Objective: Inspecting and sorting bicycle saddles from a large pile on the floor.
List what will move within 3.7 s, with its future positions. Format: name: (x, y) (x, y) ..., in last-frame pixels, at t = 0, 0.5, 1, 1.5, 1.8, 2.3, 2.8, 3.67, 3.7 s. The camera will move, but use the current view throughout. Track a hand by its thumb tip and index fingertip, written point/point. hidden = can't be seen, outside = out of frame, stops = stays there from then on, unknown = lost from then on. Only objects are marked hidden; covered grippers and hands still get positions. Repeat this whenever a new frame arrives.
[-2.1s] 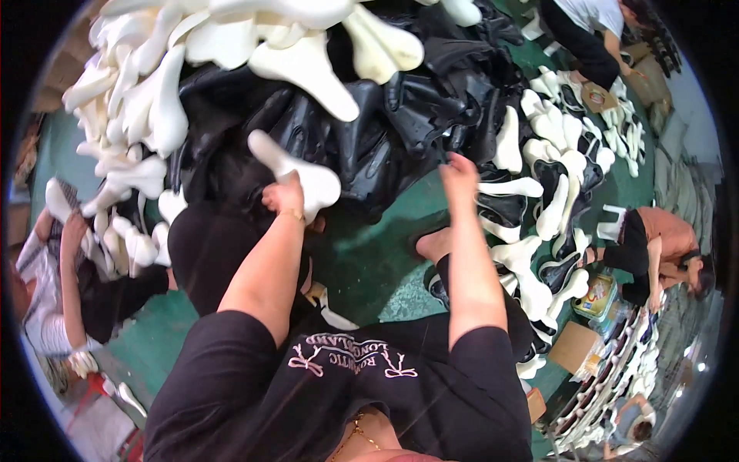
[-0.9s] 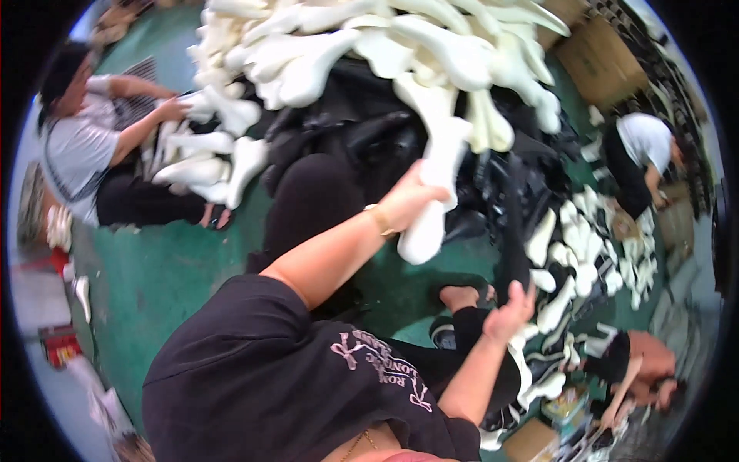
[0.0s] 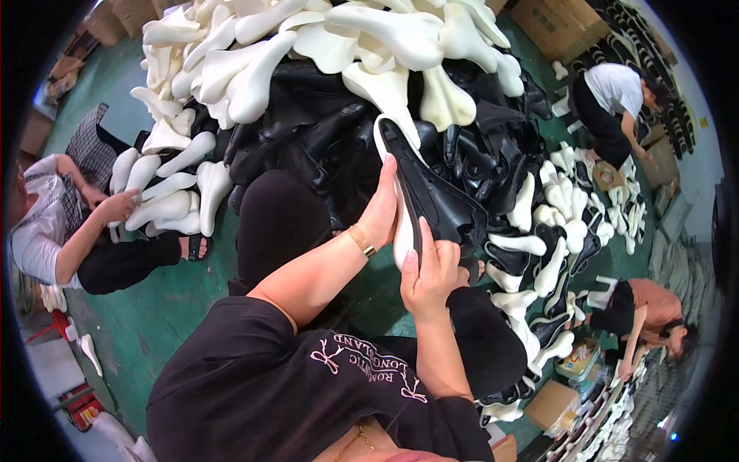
white foam saddle pad: (401, 208) (425, 186) (416, 202) (454, 244) hidden hidden hidden hidden hidden
black plastic saddle shell: (436, 199) (437, 203) (425, 207) (474, 231) hidden hidden hidden hidden hidden
white padded saddle with black base: hidden hidden hidden hidden hidden hidden (175, 307) (229, 325) (224, 331)
left hand: (389, 154)/(429, 172) (417, 186)/(432, 195) (408, 190)/(425, 197) (425, 186)/(410, 180) (430, 203)/(429, 194) (248, 180)/(255, 174) (265, 335)/(272, 335) (238, 328)/(241, 336) (234, 334)/(237, 338)
right hand: (411, 250)/(426, 221) (386, 250)/(408, 221) (442, 246)/(449, 228) (490, 260)/(484, 259) (526, 225)/(517, 215) (414, 168)/(409, 165) (537, 122)/(534, 122) (239, 233)/(245, 223) (234, 249)/(240, 233)

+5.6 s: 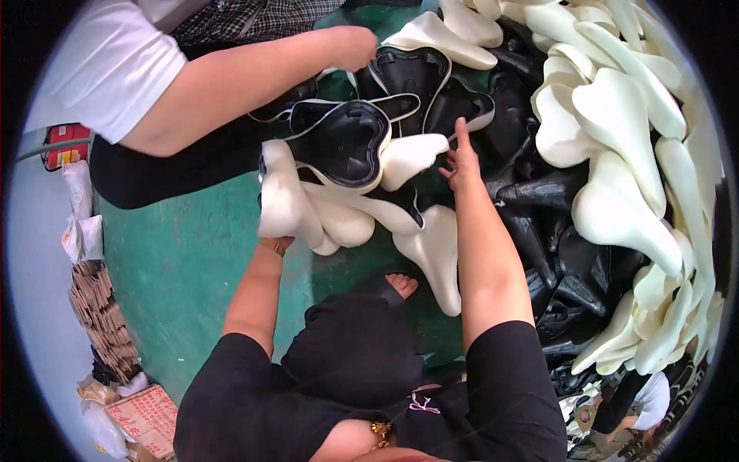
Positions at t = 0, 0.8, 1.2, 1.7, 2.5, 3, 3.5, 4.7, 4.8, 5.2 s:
white padded saddle with black base: (281, 196) (266, 231) (191, 182) (614, 316) hidden hidden hidden hidden hidden hidden
large bunch of black and white saddles: (364, 144) (361, 157) (478, 187) (568, 437) hidden hidden hidden hidden hidden hidden
small bunch of black and white saddles: hidden hidden hidden hidden hidden (429, 213) (424, 211) (515, 361) (508, 396) outside
left hand: (303, 207)/(303, 186) (273, 216)/(267, 195) (234, 212)/(252, 192) (610, 361)/(617, 336) (590, 391)/(599, 382) (278, 280)/(275, 270) (292, 253)/(289, 235) (498, 344)/(534, 312) (509, 397)/(551, 364) outside
right hand: (457, 124)/(457, 140) (420, 185)/(426, 170) (518, 248)/(542, 211) (546, 441)/(551, 437) (541, 410)/(544, 401) (461, 352)/(458, 333) (399, 265)/(406, 247) (423, 384)/(454, 349) (430, 411)/(462, 377) outside

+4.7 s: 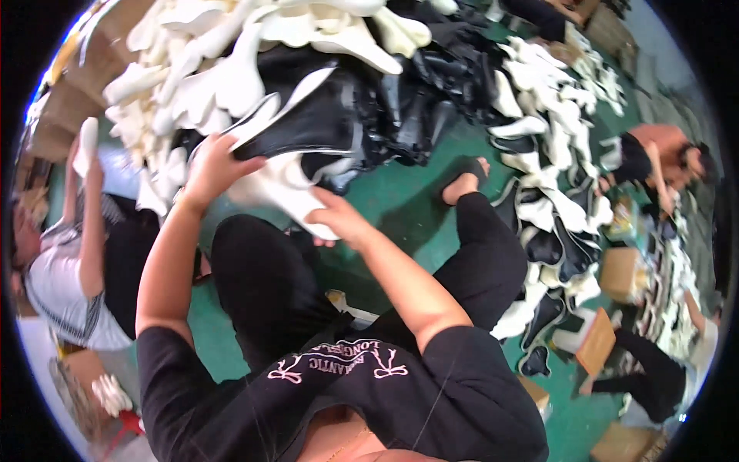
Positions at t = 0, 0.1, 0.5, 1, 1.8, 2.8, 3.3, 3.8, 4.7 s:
small bunch of black and white saddles: (294, 144) (326, 142) (532, 158) hidden hidden hidden hidden hidden hidden
white foam saddle pad: hidden hidden hidden hidden (300, 21) (371, 216) (361, 191) (353, 189) (356, 175)
black plastic saddle shell: hidden hidden (365, 257) (365, 257) (377, 234) (475, 181) (354, 166) (343, 166) (359, 172)
left hand: (259, 165)/(241, 146) (297, 145)/(274, 118) (553, 163)/(544, 135) (368, 111)/(364, 103) (294, 13)/outside (330, 147)/(369, 156) (312, 144)/(340, 137) (310, 144)/(354, 142) (349, 161)/(351, 154)
right hand: (307, 220)/(303, 193) (338, 214)/(336, 185) (554, 198)/(543, 196) (462, 184)/(460, 180) (369, 237)/(372, 237) (464, 211)/(464, 192) (394, 229)/(391, 199) (371, 230)/(367, 198) (393, 215)/(406, 186)

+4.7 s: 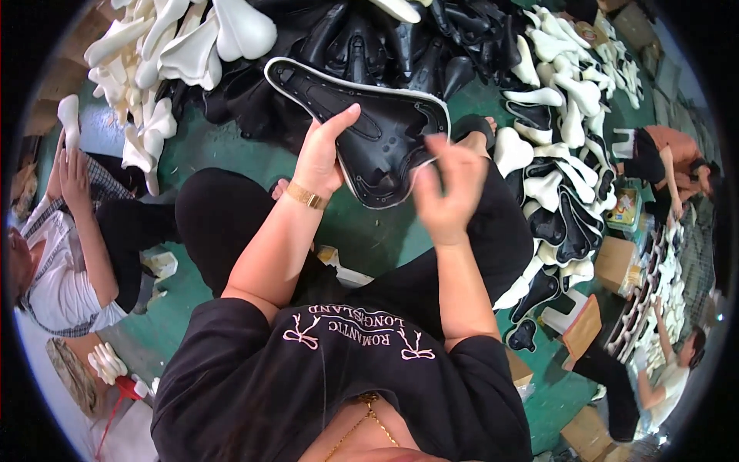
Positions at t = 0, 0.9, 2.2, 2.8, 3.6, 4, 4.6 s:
white foam saddle pad: (364, 127) (369, 149) hidden hidden hidden hidden hidden
black plastic saddle shell: (375, 129) (335, 140) hidden hidden hidden hidden hidden
white foam saddle pad: (242, 25) (242, 25) (208, 16) (319, 160) (330, 168) (332, 159) (339, 158)
black plastic saddle shell: hidden hidden (394, 111) (433, 107) (360, 162) (353, 157) (348, 160)
left hand: (356, 111)/(359, 102) (322, 80)/(315, 73) (161, 11)/(166, 4) (320, 108)/(312, 112) (307, 87)/(346, 94) (350, 112)/(347, 105) (340, 118)/(339, 112)
right hand: (404, 177)/(421, 146) (412, 183)/(402, 171) (422, 115)/(426, 110) (439, 122)/(429, 126) (410, 154)/(409, 145) (404, 145)/(403, 137) (390, 141)/(391, 131)

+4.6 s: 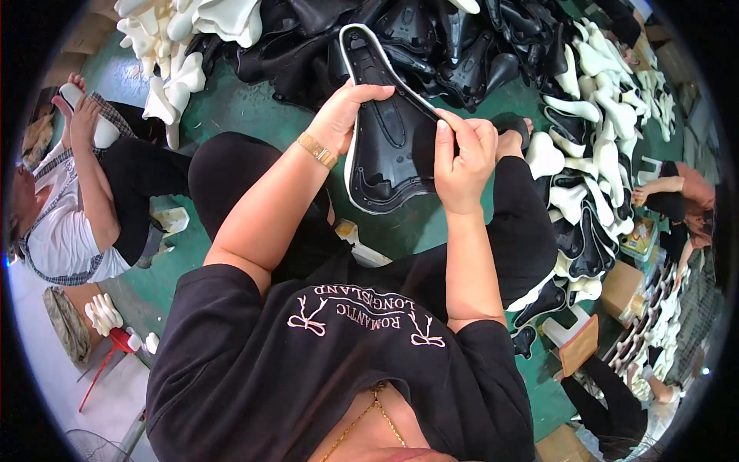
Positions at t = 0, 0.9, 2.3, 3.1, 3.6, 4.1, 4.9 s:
white foam saddle pad: outside outside outside outside (376, 64) (380, 149) (373, 149)
black plastic saddle shell: hidden hidden (382, 139) (494, 115) (554, 113) (433, 145) (427, 142)
left hand: (390, 91)/(390, 85) (354, 51)/(354, 45) (387, 18)/(388, 16) (432, 2)/outside outside/(355, 9) (380, 71)/(405, 75) (369, 69)/(408, 79)
right hand: (441, 125)/(443, 115) (443, 164)/(436, 145) (388, 156)/(389, 150) (532, 126)/(532, 110) (581, 154)/(571, 143) (492, 157)/(488, 153) (494, 153)/(488, 154)

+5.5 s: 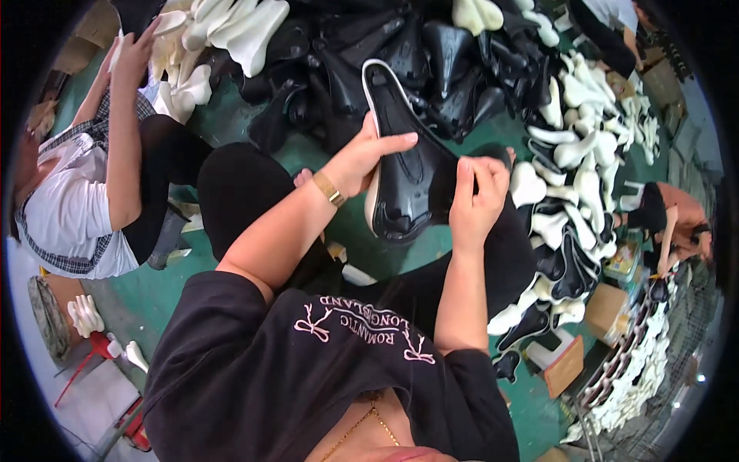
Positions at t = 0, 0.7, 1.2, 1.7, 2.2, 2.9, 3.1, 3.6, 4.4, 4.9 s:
white foam saddle pad: (385, 167) (401, 167) (433, 178) hidden hidden hidden hidden hidden hidden hidden
black plastic saddle shell: (410, 167) (408, 169) (442, 181) hidden hidden hidden hidden hidden hidden hidden
white foam saddle pad: outside outside outside outside outside (387, 123) (426, 160) (392, 179) (369, 172) (368, 181)
black plastic saddle shell: (447, 52) (447, 52) (447, 52) (447, 52) (445, 52) (512, 126) (551, 189) (448, 160) (405, 172) (397, 176)
left hand: (415, 137)/(403, 115) (403, 142)/(399, 121) (417, 89)/(411, 86) outside outside (397, 119)/(380, 93) (432, 162)/(424, 113) (425, 166)/(399, 132) (365, 97)/(392, 108) (390, 111)/(401, 114)
right hand: (463, 164)/(465, 162) (454, 179)/(451, 166) (492, 192)/(471, 183) (560, 144)/(551, 138) (463, 54)/(459, 59) (515, 152)/(529, 139) (532, 170)/(519, 154) (462, 155)/(453, 154) (447, 180)/(447, 162) (439, 178)/(438, 160)

